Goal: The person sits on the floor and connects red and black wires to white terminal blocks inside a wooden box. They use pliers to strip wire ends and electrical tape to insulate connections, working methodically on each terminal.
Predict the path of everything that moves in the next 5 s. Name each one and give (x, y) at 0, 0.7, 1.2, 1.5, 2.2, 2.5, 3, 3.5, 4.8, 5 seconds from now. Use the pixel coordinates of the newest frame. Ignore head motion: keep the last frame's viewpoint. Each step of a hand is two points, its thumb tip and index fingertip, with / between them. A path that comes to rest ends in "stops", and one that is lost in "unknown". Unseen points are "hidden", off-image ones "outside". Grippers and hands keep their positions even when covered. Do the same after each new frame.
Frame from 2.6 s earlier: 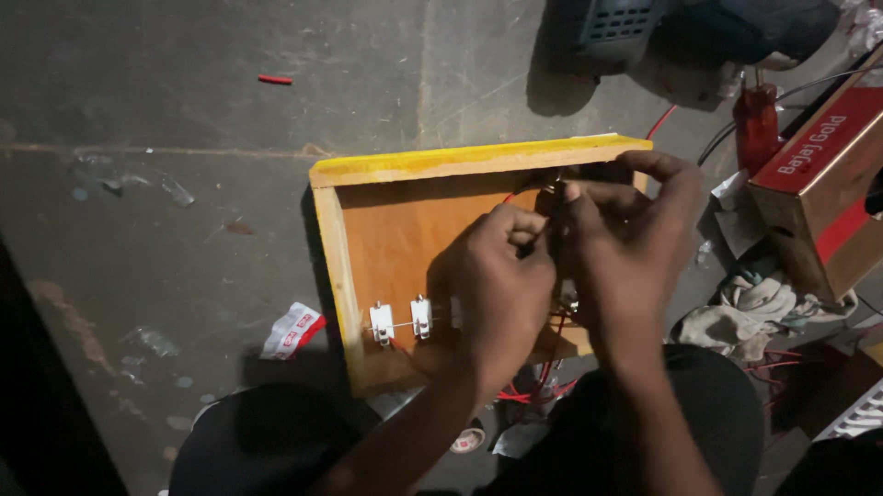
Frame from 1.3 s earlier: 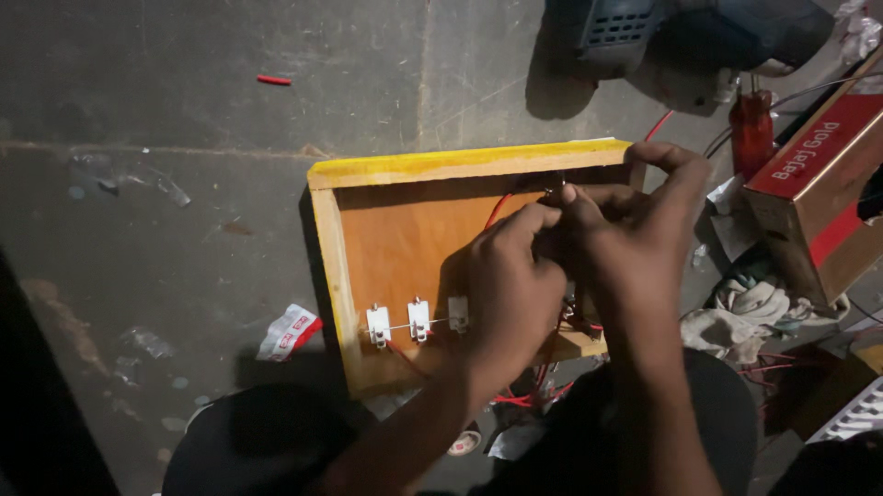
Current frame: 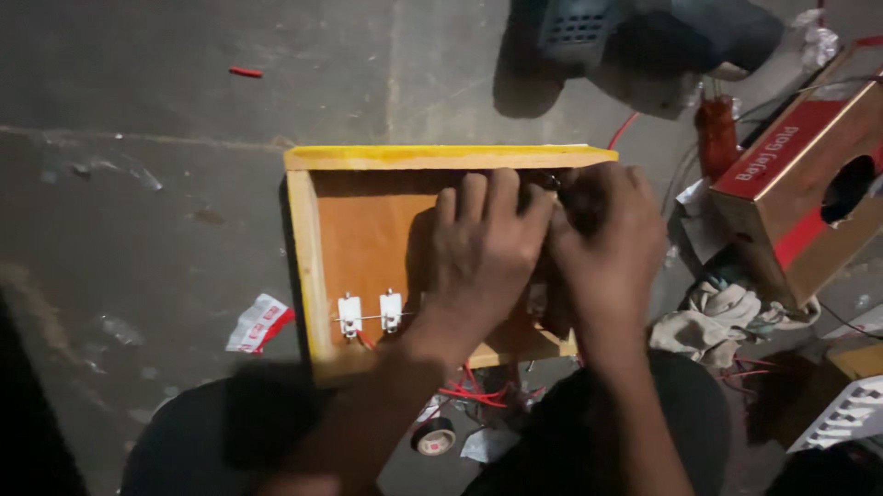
wooden box with white terminals: (441, 259) (516, 343) outside stops
black electrical tape roll: (433, 437) (433, 437) (444, 448) outside outside outside outside outside outside outside
long black wire: (555, 207) outside stops
left hand: (534, 211)/(531, 191) (459, 220)/(466, 190) (465, 480)/(471, 453) outside outside outside outside outside unknown
right hand: (559, 205)/(584, 182) (674, 158)/(688, 159) (618, 446)/(628, 431) outside outside outside unknown

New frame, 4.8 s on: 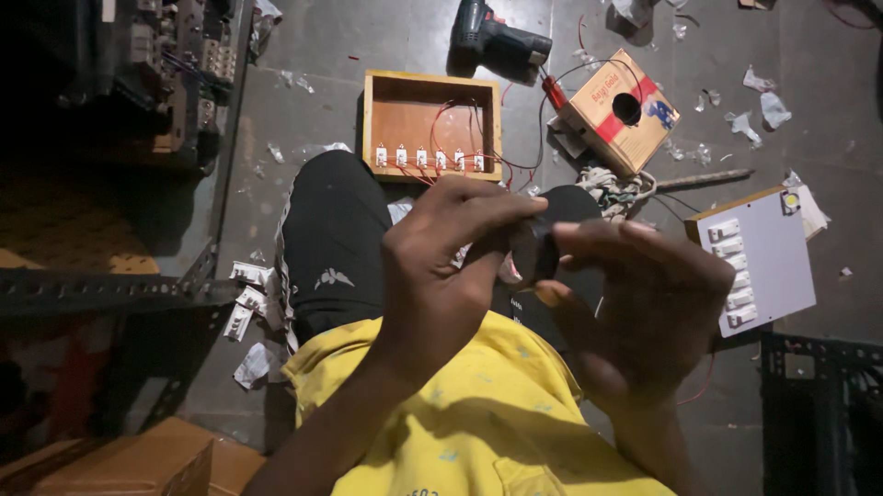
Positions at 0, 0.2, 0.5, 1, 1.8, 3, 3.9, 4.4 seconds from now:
black electrical tape roll: (530, 254) (530, 250) (543, 240) (513, 256) (516, 243) (522, 181) hidden hidden
left hand: (501, 235)/(529, 198) (501, 238)/(537, 193) (504, 239)/(539, 213) (486, 187)/(523, 246) (501, 169)/(512, 234) (553, 227)/(478, 144) (484, 246)/(463, 258) (450, 209)/(434, 187)
right hand: (545, 296)/(643, 231) (533, 293)/(629, 222) (519, 289)/(609, 220) (537, 297)/(613, 197) (555, 256)/(631, 200) (613, 229)/(643, 215) (469, 274)/(460, 271) (481, 109)/(479, 129)

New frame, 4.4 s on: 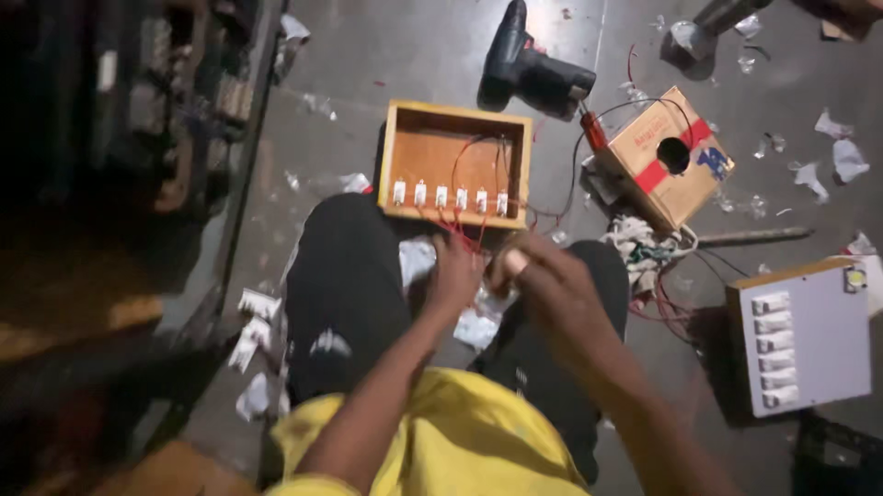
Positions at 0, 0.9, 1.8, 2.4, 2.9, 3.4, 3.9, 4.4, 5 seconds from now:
long black wire: (552, 215) (509, 162) (514, 160) (513, 166) (515, 165) (516, 169) (508, 163) (516, 171) (514, 175)
left hand: (462, 265)/(445, 235) (491, 114)/(493, 113) (488, 105)/(495, 110) (492, 121)/(486, 111) (490, 120)/(491, 114) (489, 117)/(492, 114) (482, 117)/(483, 107) (489, 124)/(493, 122) (486, 137)/(490, 128)
right hand: (508, 271)/(503, 283) (504, 95)/(526, 84) (497, 97)/(520, 65) (495, 106)/(510, 78) (497, 99)/(517, 76) (501, 107)/(518, 79) (492, 98)/(512, 73) (492, 116)/(514, 91) (494, 107)/(513, 87)

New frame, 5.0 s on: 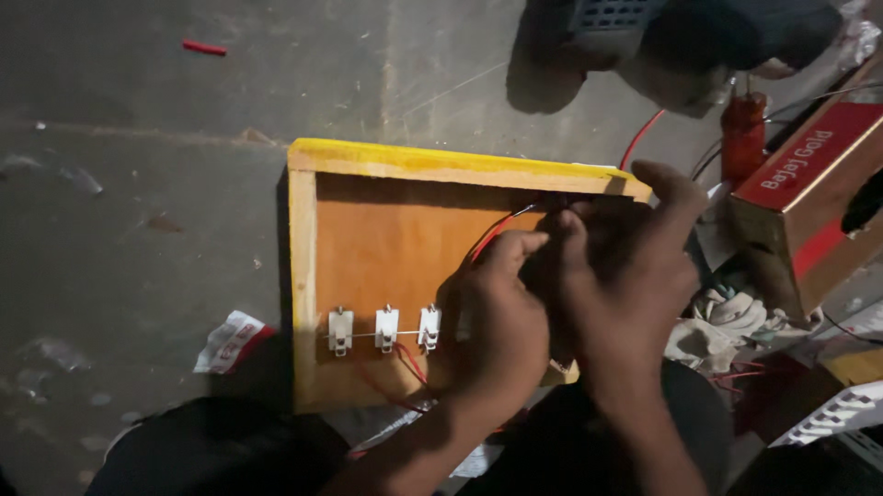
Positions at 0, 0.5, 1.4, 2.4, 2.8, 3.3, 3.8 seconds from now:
long black wire: (552, 241) (559, 242) (571, 246) (553, 238) (554, 240) (546, 238) (542, 237)
left hand: (532, 271)/(542, 236) (556, 245)/(559, 241) (539, 278)/(558, 239) (533, 279)/(544, 249) (547, 272)/(547, 250) (526, 266)/(542, 236) (532, 261)/(545, 227)
right hand: (571, 220)/(641, 170) (586, 216)/(669, 165) (583, 225)/(664, 162) (577, 207)/(658, 152) (592, 202)/(669, 148) (561, 211)/(582, 208) (554, 216)/(580, 211)

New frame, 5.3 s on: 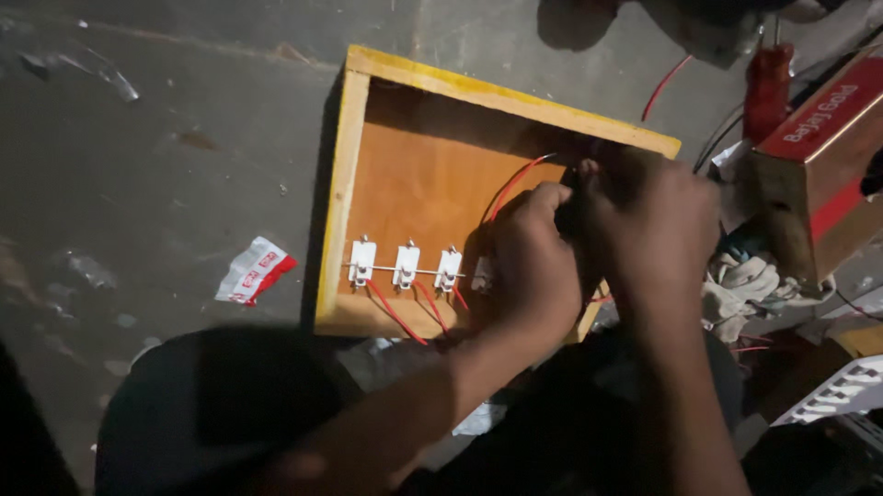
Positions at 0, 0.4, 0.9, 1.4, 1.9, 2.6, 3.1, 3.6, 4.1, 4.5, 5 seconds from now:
wooden box with white terminals: (483, 214) (483, 214) (483, 214) (483, 214) (483, 214) (483, 214) (483, 214) (483, 214) (483, 214) (483, 214) (507, 121)
long black wire: (571, 204) (565, 216) (574, 194) (584, 176) (592, 173) (611, 155) (614, 150) (627, 118) (629, 102) (616, 120) (543, 175)
left hand: (556, 228)/(567, 194) (560, 269)/(553, 251) (567, 234)/(565, 220) (571, 159)/(569, 139) (584, 166)/(582, 148) (602, 124)/(593, 161) (598, 133)/(567, 138) (609, 98)/(586, 88) (591, 89)/(578, 85) (595, 92)/(568, 115) (568, 65)/(578, 105)
right hand: (582, 168)/(609, 179) (595, 150)/(628, 158) (595, 164)/(612, 154) (601, 165)/(623, 165) (606, 164)/(623, 148) (634, 160)/(649, 140) (635, 159)/(653, 133) (636, 136)/(675, 91) (631, 131)/(668, 101) (612, 147)/(640, 131) (536, 234)/(560, 227)

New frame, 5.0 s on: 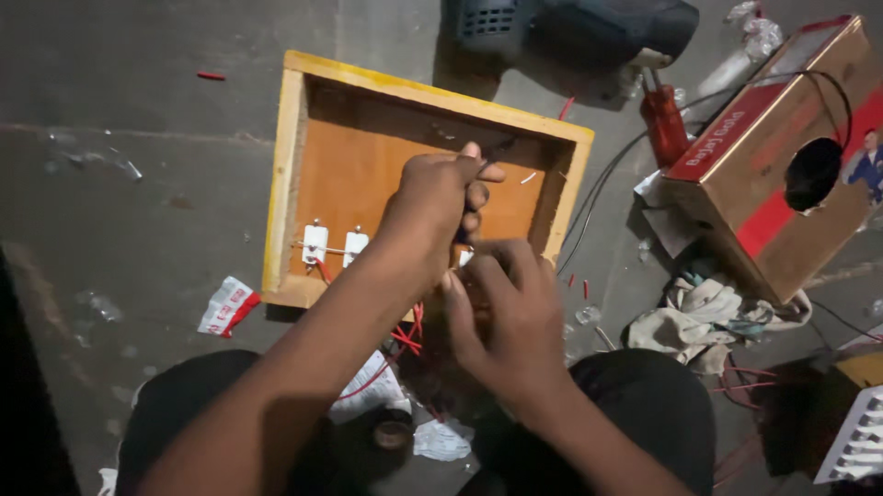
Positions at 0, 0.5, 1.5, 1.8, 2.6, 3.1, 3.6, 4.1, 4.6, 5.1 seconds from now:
wooden box with white terminals: (425, 196) (391, 198) (348, 154) (367, 109) stops
black electrical tape roll: (392, 430) (392, 430) (392, 430) (392, 430) (392, 430) (392, 430) (443, 429) (536, 354) (685, 235) (689, 265)
long black wire: (462, 234) (467, 260) (459, 348) (477, 397) outside outside (564, 484) (493, 411) (494, 359) (535, 326)
red wire: hidden hidden hidden (372, 83) (376, 39) (376, 39) (376, 39) (376, 39) hidden hidden
dark cordless drill: (559, 22) (582, 52) (531, 121) (582, 64) stops
left hand: (475, 149)/(494, 177) (412, 97)/(446, 108) (332, 78)/(379, 86) (312, 150)/(336, 155) outside (526, 490)/(535, 488) (514, 488)/(506, 479) (499, 418)/(502, 398) (438, 115)/(309, 41) (397, 61)/(390, 67)
right hand: (453, 283)/(472, 275) (493, 335)/(505, 279) (524, 453)/(507, 403) (510, 458)/(502, 427) outside outside outside (618, 405)/(648, 370) (861, 255)/(872, 247) (676, 302)/(691, 295)

